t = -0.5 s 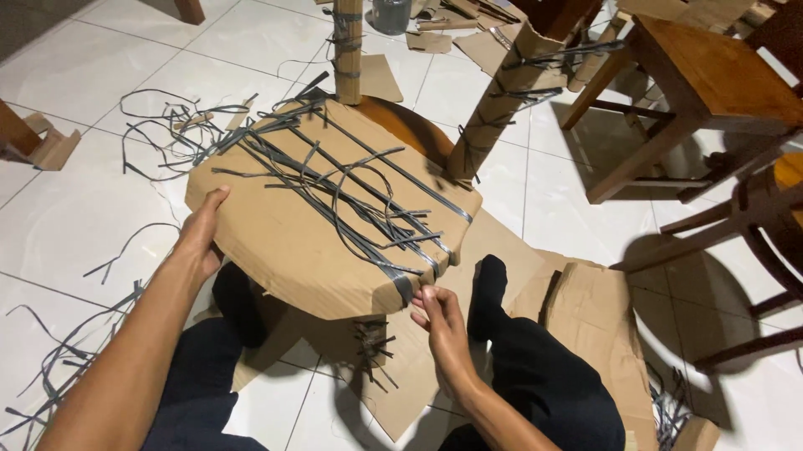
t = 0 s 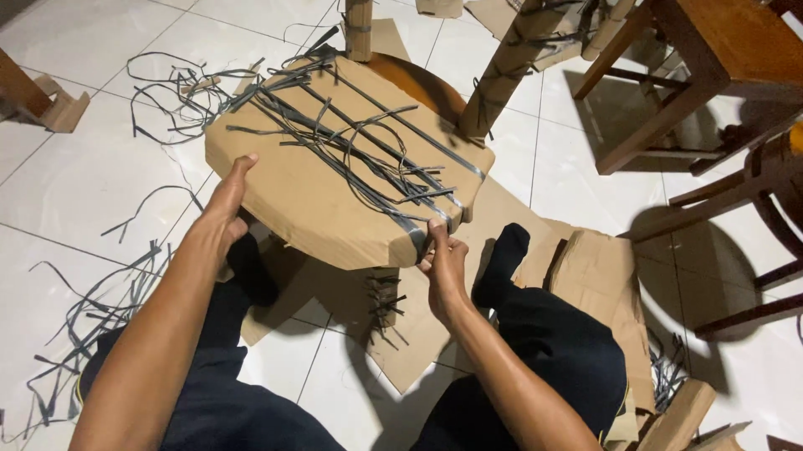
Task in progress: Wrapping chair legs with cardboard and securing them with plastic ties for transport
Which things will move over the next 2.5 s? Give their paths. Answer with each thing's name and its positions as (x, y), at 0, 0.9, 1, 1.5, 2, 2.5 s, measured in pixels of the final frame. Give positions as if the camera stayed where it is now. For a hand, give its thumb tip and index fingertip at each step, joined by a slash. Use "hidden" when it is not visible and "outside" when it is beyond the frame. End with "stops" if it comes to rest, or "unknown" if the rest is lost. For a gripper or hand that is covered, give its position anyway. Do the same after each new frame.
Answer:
wooden chair with cardboard-wrapped seat: (351, 160) (361, 185) (364, 186) (369, 189) (373, 175) (373, 175)
left hand: (250, 158)/(249, 173) (280, 232)/(271, 225) (283, 234)/(274, 229) (302, 261)/(301, 252) (404, 381)/(401, 363) (481, 381)/(491, 357)
right hand: (433, 216)/(441, 235) (485, 226)/(464, 225) (486, 225)/(467, 223) (499, 215)/(492, 216) (507, 275)/(515, 263) (550, 367)/(547, 357)

